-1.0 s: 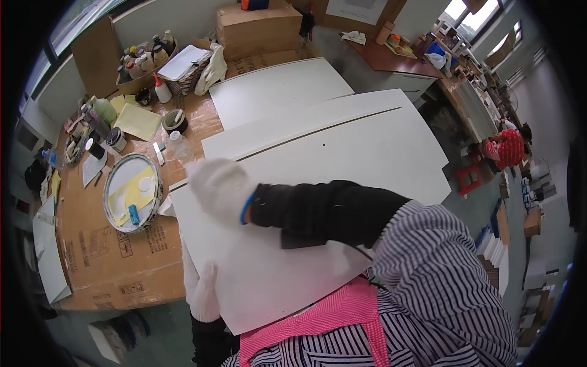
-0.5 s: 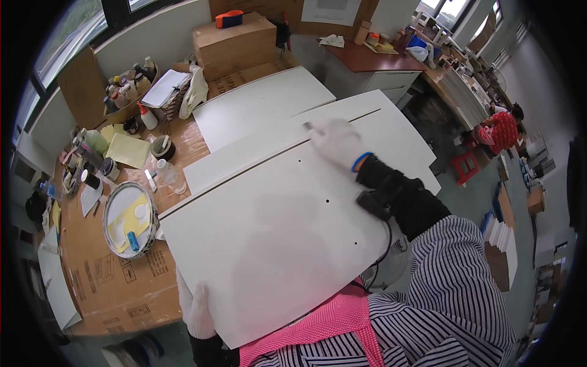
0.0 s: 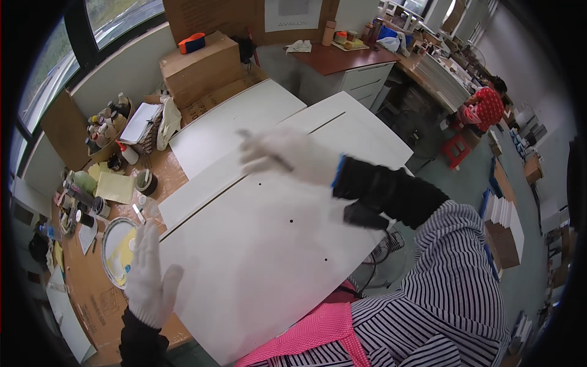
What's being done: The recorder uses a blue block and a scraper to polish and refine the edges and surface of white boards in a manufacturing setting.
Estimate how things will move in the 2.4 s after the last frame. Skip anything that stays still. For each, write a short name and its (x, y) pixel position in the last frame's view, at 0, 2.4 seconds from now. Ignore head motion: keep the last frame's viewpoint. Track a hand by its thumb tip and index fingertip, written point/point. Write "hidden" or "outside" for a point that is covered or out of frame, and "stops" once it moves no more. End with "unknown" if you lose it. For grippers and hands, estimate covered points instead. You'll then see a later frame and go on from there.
thin metal scraper: (267, 151) (392, 107)
right hand: (264, 161)/(258, 158) (383, 97)/(382, 101)

